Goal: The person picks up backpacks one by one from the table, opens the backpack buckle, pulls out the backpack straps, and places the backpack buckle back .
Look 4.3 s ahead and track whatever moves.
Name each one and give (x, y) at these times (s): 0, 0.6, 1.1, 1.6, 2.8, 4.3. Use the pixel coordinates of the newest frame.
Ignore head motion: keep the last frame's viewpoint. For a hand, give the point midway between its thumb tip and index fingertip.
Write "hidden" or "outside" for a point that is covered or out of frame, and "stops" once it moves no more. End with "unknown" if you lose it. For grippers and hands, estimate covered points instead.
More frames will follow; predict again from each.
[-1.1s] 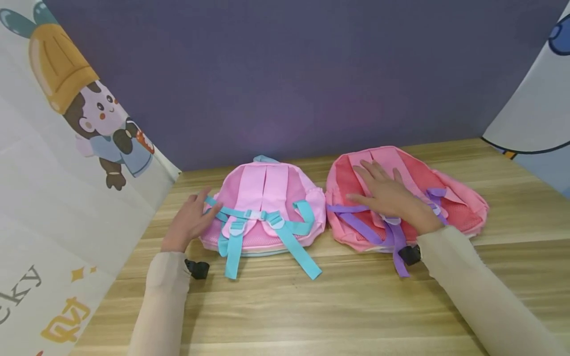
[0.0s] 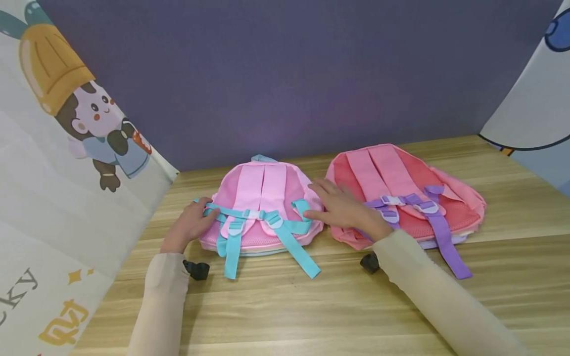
light pink backpack with teal straps: (263, 209) (263, 209) (279, 208) (295, 206) (319, 206) (321, 206)
coral pink backpack with purple straps: (400, 197) (400, 197) (419, 196) (438, 195) (469, 197) (470, 198)
left hand: (215, 206) (218, 207) (234, 206) (248, 205) (269, 206) (284, 208)
right hand: (311, 199) (303, 213) (322, 214) (338, 215) (367, 212) (350, 204)

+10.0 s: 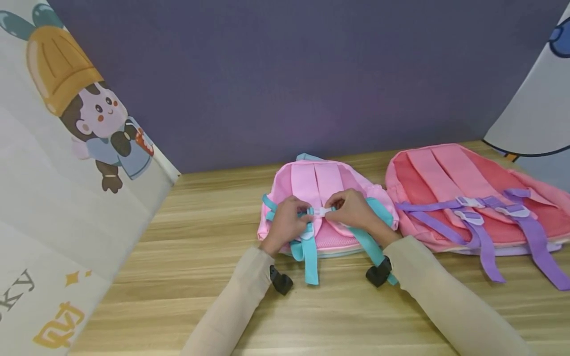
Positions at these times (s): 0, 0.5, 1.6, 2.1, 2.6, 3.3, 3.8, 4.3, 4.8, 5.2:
right hand: (329, 213) (330, 211) (326, 215) (317, 213) stops

